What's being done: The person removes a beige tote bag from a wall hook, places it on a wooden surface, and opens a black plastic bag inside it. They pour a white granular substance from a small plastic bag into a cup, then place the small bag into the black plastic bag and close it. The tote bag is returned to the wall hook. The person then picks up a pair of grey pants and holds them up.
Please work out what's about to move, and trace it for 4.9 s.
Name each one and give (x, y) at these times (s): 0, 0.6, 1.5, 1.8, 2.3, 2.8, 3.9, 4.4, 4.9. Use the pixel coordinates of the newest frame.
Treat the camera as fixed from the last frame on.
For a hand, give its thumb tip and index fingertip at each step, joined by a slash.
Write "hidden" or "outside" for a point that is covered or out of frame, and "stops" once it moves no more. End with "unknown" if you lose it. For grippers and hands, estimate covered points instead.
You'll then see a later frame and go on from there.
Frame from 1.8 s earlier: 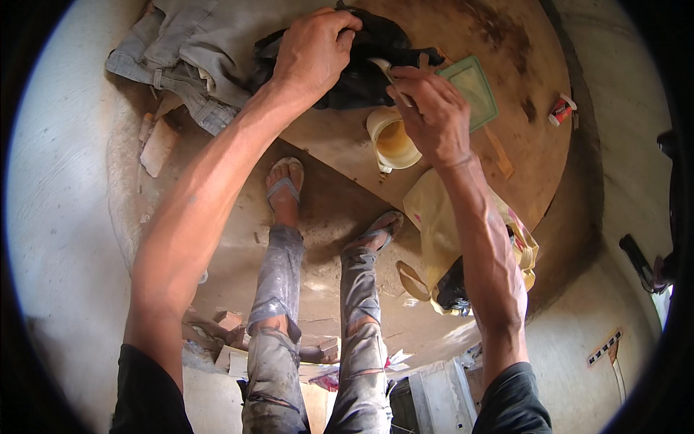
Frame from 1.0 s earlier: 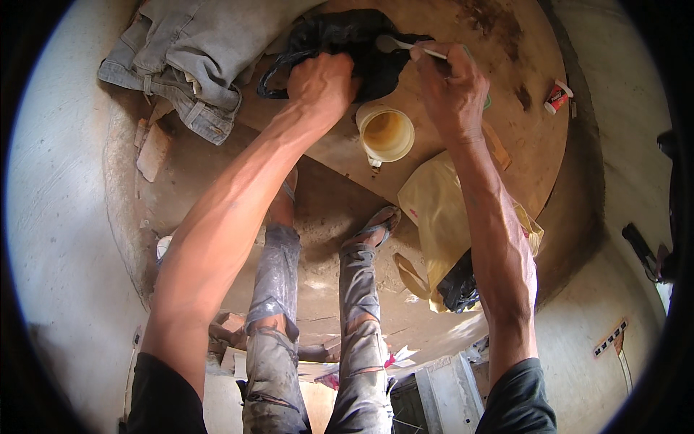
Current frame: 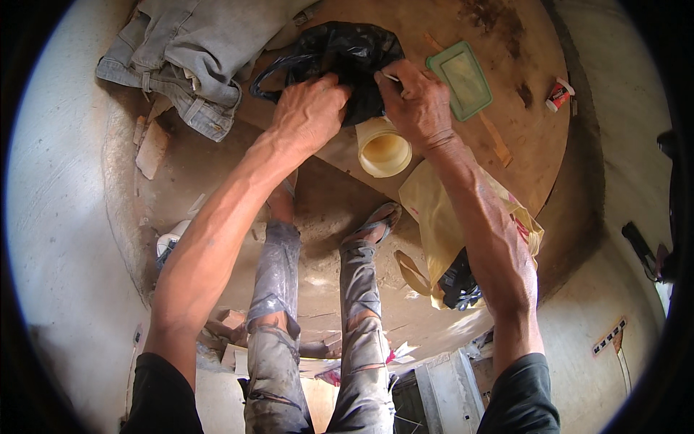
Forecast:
black plastic bag: (342, 60) (342, 67) (359, 79) stops
cream plastic spoon: (388, 77) (408, 71) (424, 77) (436, 132) (394, 150) (421, 170) (388, 71) (391, 66) (441, 122)
small clear bag of white granules: hidden hidden (324, 66) (324, 66) (324, 66) (324, 66) hidden hidden (370, 66)
left hand: (334, 103)/(338, 102) (361, 129)/(382, 104) (347, 260)/(362, 234) (298, 341)/(301, 325) (298, 347)/(301, 336) (304, 329)/(303, 316) (325, 57)/(313, 44) (325, 46)/(317, 39) (326, 37)/(323, 36)
right hand: (380, 77)/(387, 76) (409, 68)/(410, 71) (440, 75)/(440, 78) (467, 135)/(466, 140) (396, 163)/(398, 155) (428, 181)/(438, 181) (385, 78)/(389, 70) (395, 73)/(402, 62) (473, 97)/(462, 86)

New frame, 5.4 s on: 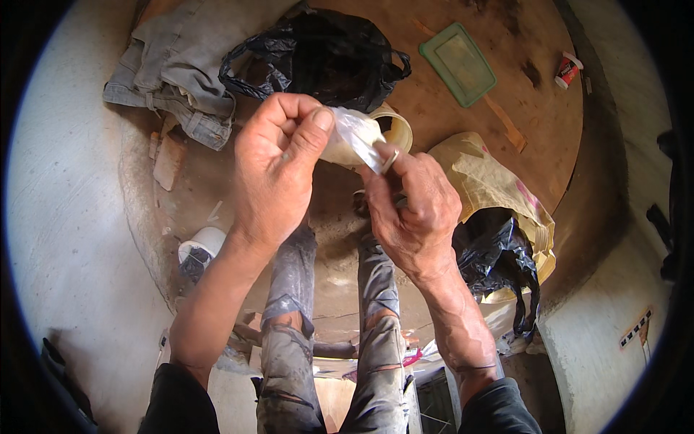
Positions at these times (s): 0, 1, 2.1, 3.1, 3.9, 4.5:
cream plastic spoon: (388, 163) (461, 141) (429, 132) (424, 138) stops
small clear bag of white granules: (349, 139) (371, 187) (401, 179) stops
left hand: (325, 113)/(324, 116) (374, 205)/(377, 180) (379, 167)/(404, 172) (385, 174)/(401, 178) stops
right hand: (367, 176)/(380, 146) (497, 138)/(497, 138) (445, 123)/(447, 126) (429, 142)/(435, 142) (443, 137)/(447, 140) (442, 137)/(446, 140)

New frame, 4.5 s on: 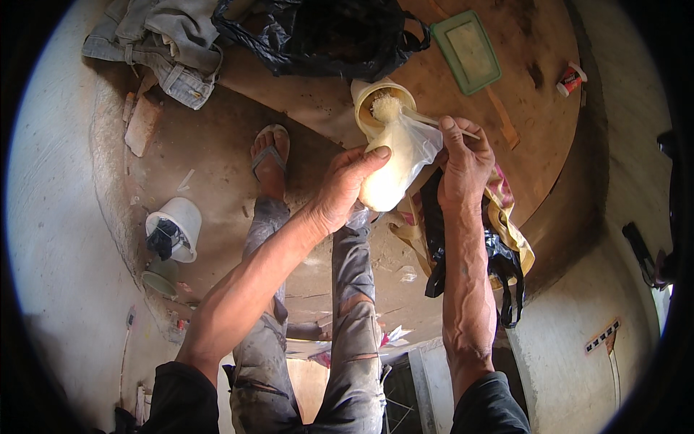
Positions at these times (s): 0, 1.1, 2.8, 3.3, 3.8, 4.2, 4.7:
black plastic bag: (320, 35) (320, 35) (320, 35) (320, 35) (320, 35) (300, 18) outside
cream plastic spoon: (429, 120) (427, 120) (415, 121) (380, 90) stops
small clear bag of white granules: (395, 161) (392, 160) (392, 166) (389, 154) (394, 21) (318, 18) (306, 23)
left hand: (383, 149)/(398, 159) (390, 153)/(398, 152) (389, 165)/(393, 157) (392, 168)/(388, 137) (279, 62)/(191, 20) (251, 12)/(256, 19) (297, 71)/(311, 31)
right hand: (446, 120)/(448, 124) (449, 126)/(450, 127) (422, 139)/(433, 135) (403, 224)/(431, 115) (411, 44)/(413, 17) (332, 34)/(338, 15) (455, 63)/(480, 28)

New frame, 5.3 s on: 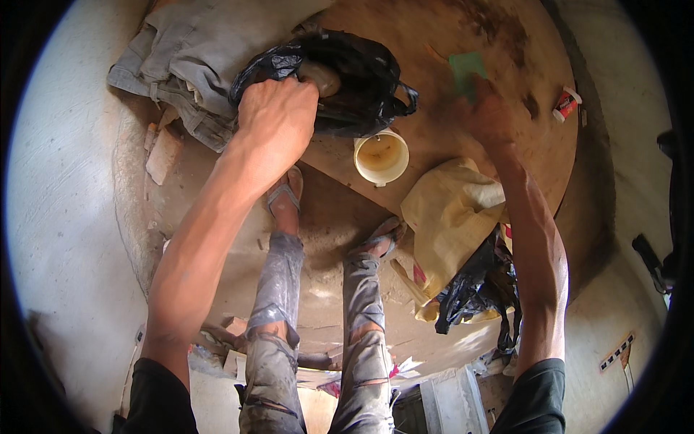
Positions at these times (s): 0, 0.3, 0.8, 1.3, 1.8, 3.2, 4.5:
black plastic bag: (334, 82) (329, 70) (326, 79) (311, 82) (315, 83) (328, 91) (355, 90)
green plastic lid: (468, 76) (485, 79) (490, 110) (339, 92) (315, 85) (301, 101) hidden
left hand: (297, 109)/(298, 102) (320, 109)/(328, 95) (286, 95)/(240, 46) (243, 61)/(246, 51) (273, 89)/(266, 63) (260, 116)/(250, 81) (305, 106)/(303, 110)
right hand: (458, 100)/(475, 75) (509, 92)/(511, 83) (521, 128)/(507, 110) (379, 118)/(373, 101) (349, 108)/(336, 89) (315, 121)/(298, 66) (338, 120)/(333, 86)

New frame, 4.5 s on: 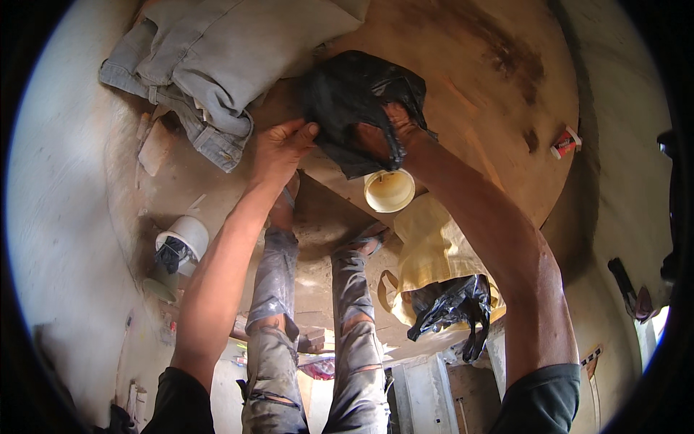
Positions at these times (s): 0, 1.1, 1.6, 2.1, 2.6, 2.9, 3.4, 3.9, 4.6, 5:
black plastic bag: (363, 106) (387, 94) hidden hidden hidden hidden hidden hidden hidden hidden
left hand: (315, 125)/(311, 125) (340, 81)/(336, 76) unknown
right hand: (342, 132)/(341, 96) (443, 104)/(450, 110) unknown

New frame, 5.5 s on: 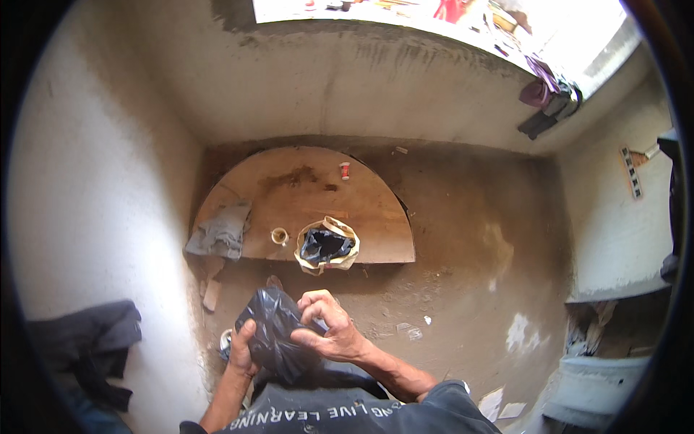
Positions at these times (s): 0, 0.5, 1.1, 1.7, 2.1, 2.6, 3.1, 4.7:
black plastic bag: (280, 334) (317, 311) (322, 259) hidden hidden hidden hidden hidden
beige tote bag: (327, 245) (327, 245) (327, 239) (333, 239) (330, 240) (328, 238) (326, 237) (255, 396)
left hand: (250, 322)/(265, 309) (315, 303)/(308, 284) (300, 241)/(300, 242) (314, 243)/(312, 235) (303, 261)/(287, 263) (296, 252)/(297, 255) (309, 268)/(311, 273) outside
right hand: (294, 336)/(304, 321) (321, 317)/(331, 305) (327, 246)/(325, 258) (346, 243)/(347, 251) (329, 259)/(335, 258) (347, 246)/(353, 236) (352, 230)/(353, 236) (274, 400)/(269, 397)

